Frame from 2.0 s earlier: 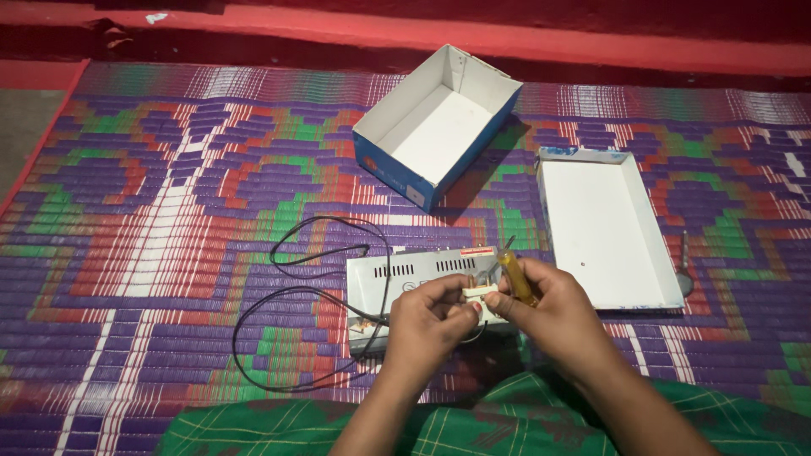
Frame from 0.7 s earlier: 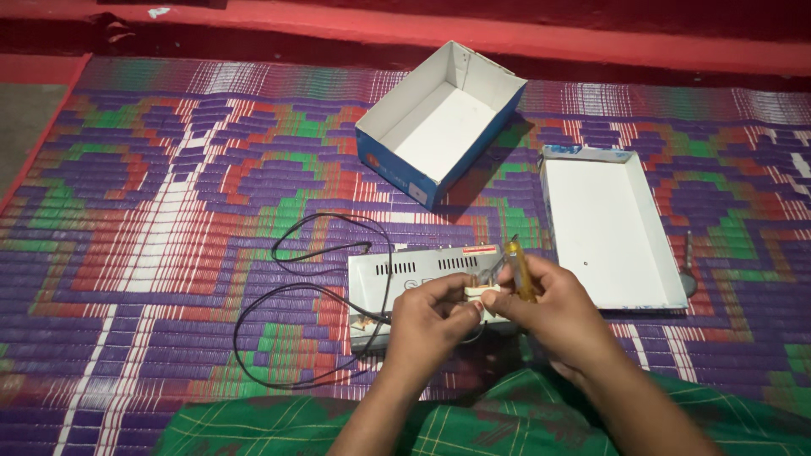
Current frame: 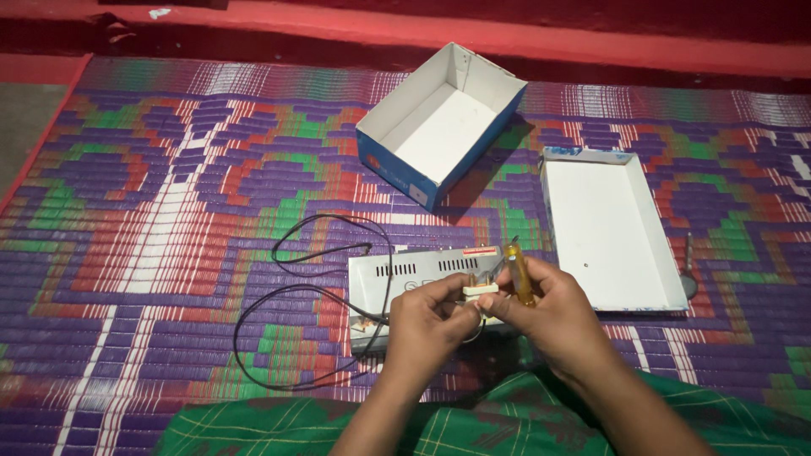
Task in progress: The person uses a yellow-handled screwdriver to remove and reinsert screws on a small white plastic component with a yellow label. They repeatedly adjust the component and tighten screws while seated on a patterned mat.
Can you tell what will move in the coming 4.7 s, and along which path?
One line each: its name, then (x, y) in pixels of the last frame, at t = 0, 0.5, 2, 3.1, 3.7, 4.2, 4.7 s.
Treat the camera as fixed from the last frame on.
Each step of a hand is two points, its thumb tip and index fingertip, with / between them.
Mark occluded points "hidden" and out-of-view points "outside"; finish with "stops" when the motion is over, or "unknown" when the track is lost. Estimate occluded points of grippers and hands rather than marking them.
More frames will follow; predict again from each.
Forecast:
yellow-handled screwdriver: (521, 277) (518, 285) (515, 279) (580, 256) (588, 250) (550, 221) (486, 267)
white and yellow plug with black cord: (480, 293) (480, 288) (466, 294) (432, 321) (432, 328) (441, 314) (433, 281)
left hand: (477, 305)/(476, 280) (474, 299)/(472, 272) (459, 293)/(467, 280) (416, 304)/(441, 294) (417, 310)/(442, 301) (415, 302)/(444, 275) (416, 275)/(432, 266)
right hand: (485, 301)/(497, 286) (483, 304)/(497, 301) (479, 299)/(484, 289) (574, 261)/(585, 266) (581, 263)/(592, 263) (522, 244)/(521, 242) (456, 287)/(455, 277)

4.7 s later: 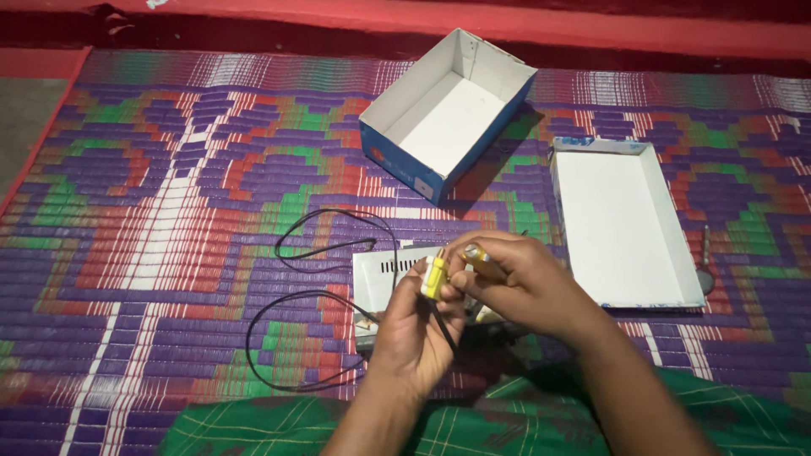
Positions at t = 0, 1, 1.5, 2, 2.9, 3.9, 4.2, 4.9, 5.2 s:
yellow-handled screwdriver: (485, 263) (488, 254) (491, 257) (515, 235) (491, 255) (530, 229) (521, 232) (520, 236) (515, 240)
white and yellow plug with black cord: (432, 277) (446, 270) (447, 273) (452, 271) (444, 276) (441, 267) stops
left hand: (416, 271)/(431, 262) (445, 278)/(454, 264) (443, 273)/(460, 266) (439, 272)/(463, 270) (440, 279)/(455, 276) (443, 275)/(448, 270) stops
right hand: (454, 284)/(454, 274) (460, 270)/(462, 266) (461, 278)/(463, 265) (482, 249)/(478, 246) (463, 282)/(466, 271) (545, 221)/(524, 217) (519, 238)/(515, 221) (513, 245)/(510, 227) (500, 256)/(502, 234)

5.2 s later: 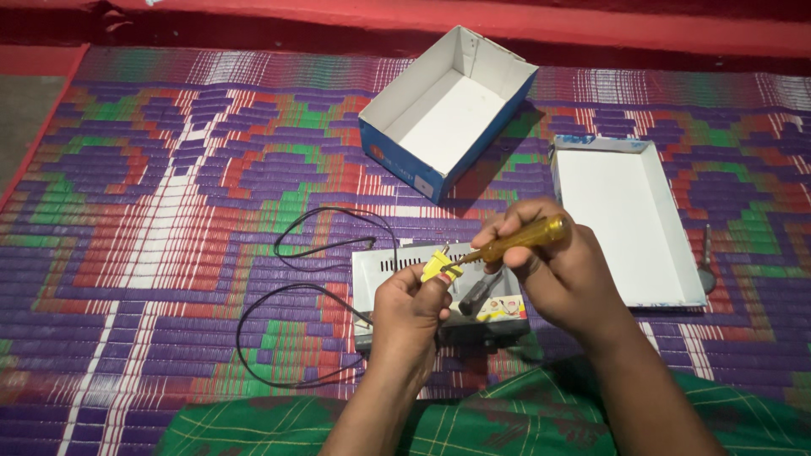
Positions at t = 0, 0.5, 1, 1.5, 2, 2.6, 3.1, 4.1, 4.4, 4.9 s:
yellow-handled screwdriver: (517, 239) (515, 248) (505, 257) (503, 256) (507, 255) (485, 289) (568, 225) (492, 259) stops
left hand: (446, 275)/(448, 270) (445, 276)/(445, 272) (447, 276)/(444, 270) (446, 278)/(446, 269) (443, 276)/(446, 266) (434, 274)/(447, 268) (448, 276)/(453, 267) (451, 289)/(446, 257) (452, 287)/(444, 258) (445, 282)/(428, 270)
right hand: (502, 256)/(504, 233) (493, 262)/(499, 243) (483, 271)/(491, 249) (478, 270)/(487, 245) (485, 270)/(493, 246) (484, 299)/(462, 266) (576, 217)/(561, 211) (473, 290)/(465, 262) (473, 287)/(466, 258) (472, 282)/(467, 253)

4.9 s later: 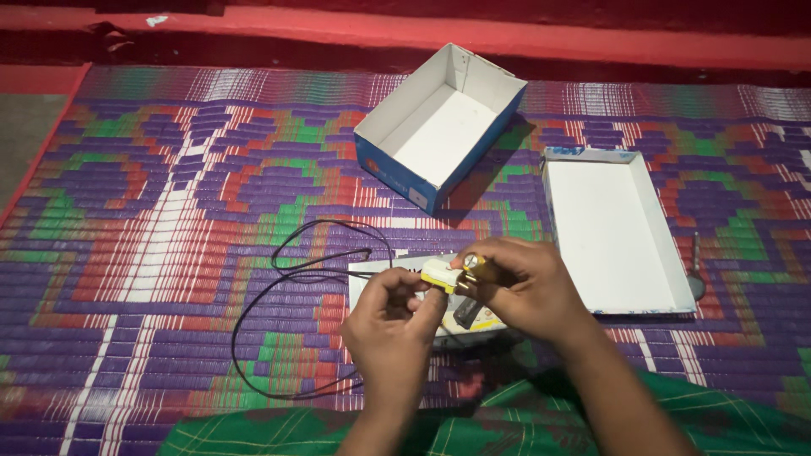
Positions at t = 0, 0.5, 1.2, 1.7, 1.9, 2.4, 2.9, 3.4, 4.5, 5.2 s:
yellow-handled screwdriver: (483, 269) (467, 279) (500, 270) (540, 250) (565, 247) (549, 269) (526, 206) (507, 213) (527, 257) (532, 222)
white and yellow plug with black cord: (441, 275) (430, 274) (440, 274) (433, 278) (441, 282) (444, 287) (436, 222) (425, 240) (448, 281) (459, 268)
left hand: (438, 291)/(422, 279) (430, 287)/(412, 273) (428, 282)/(422, 274) (427, 279)/(422, 273) (434, 287)/(420, 275) (448, 300)/(429, 286) (442, 232)/(425, 218) (431, 246)/(416, 232) (453, 297)/(439, 276) (465, 281)/(453, 258)
right hand: (465, 290)/(460, 262) (459, 288)/(451, 263) (463, 295)/(464, 251) (539, 230)/(514, 222) (566, 243)/(544, 232) (569, 280)/(566, 247) (538, 203)/(545, 173) (518, 214)/(523, 186) (553, 260)/(559, 231) (570, 222)/(573, 200)

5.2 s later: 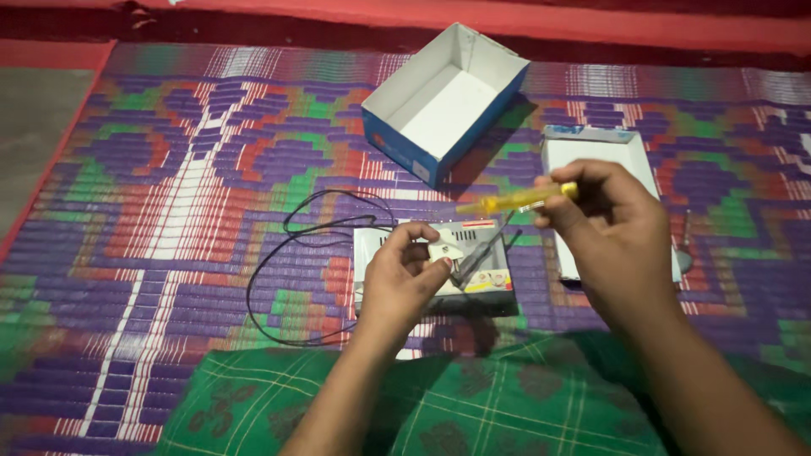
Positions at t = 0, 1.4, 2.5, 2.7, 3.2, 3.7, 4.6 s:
yellow-handled screwdriver: (513, 200) (534, 264) (536, 295) (532, 288) (529, 287) (522, 299) (512, 305)
white and yellow plug with black cord: (444, 251) (452, 272) (456, 285) (456, 287) (455, 287) (457, 294) (453, 288)
left hand: (449, 263)/(437, 241) (457, 290)/(453, 265) (457, 300)/(456, 275) (453, 305)/(454, 281) (454, 305)/(453, 272) (454, 311)/(458, 279) (451, 303)/(453, 272)
right hand: (551, 199)/(554, 177) (572, 274)/(580, 246) (544, 318)/(594, 298) (553, 297)/(576, 276) (552, 304)/(546, 276) (545, 292)/(569, 301) (531, 316)/(564, 318)

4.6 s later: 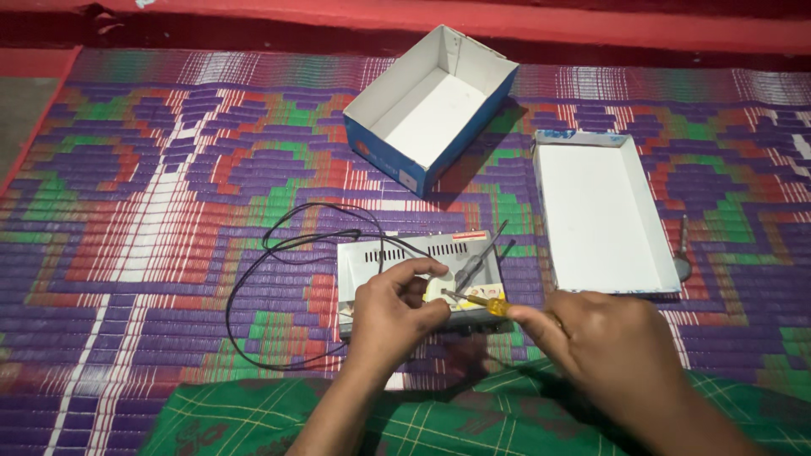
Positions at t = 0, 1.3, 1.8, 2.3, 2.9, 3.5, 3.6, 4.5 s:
yellow-handled screwdriver: (499, 308) (519, 312) (519, 297) (515, 327) (511, 297) (516, 291) (520, 285) (512, 301)
right hand: (518, 319)/(552, 321) (520, 325)/(531, 288) (542, 313)/(553, 294) (546, 301)/(540, 295) (544, 314)/(533, 299) (554, 310)/(542, 281) (552, 309)/(540, 285) (550, 322)/(531, 285)

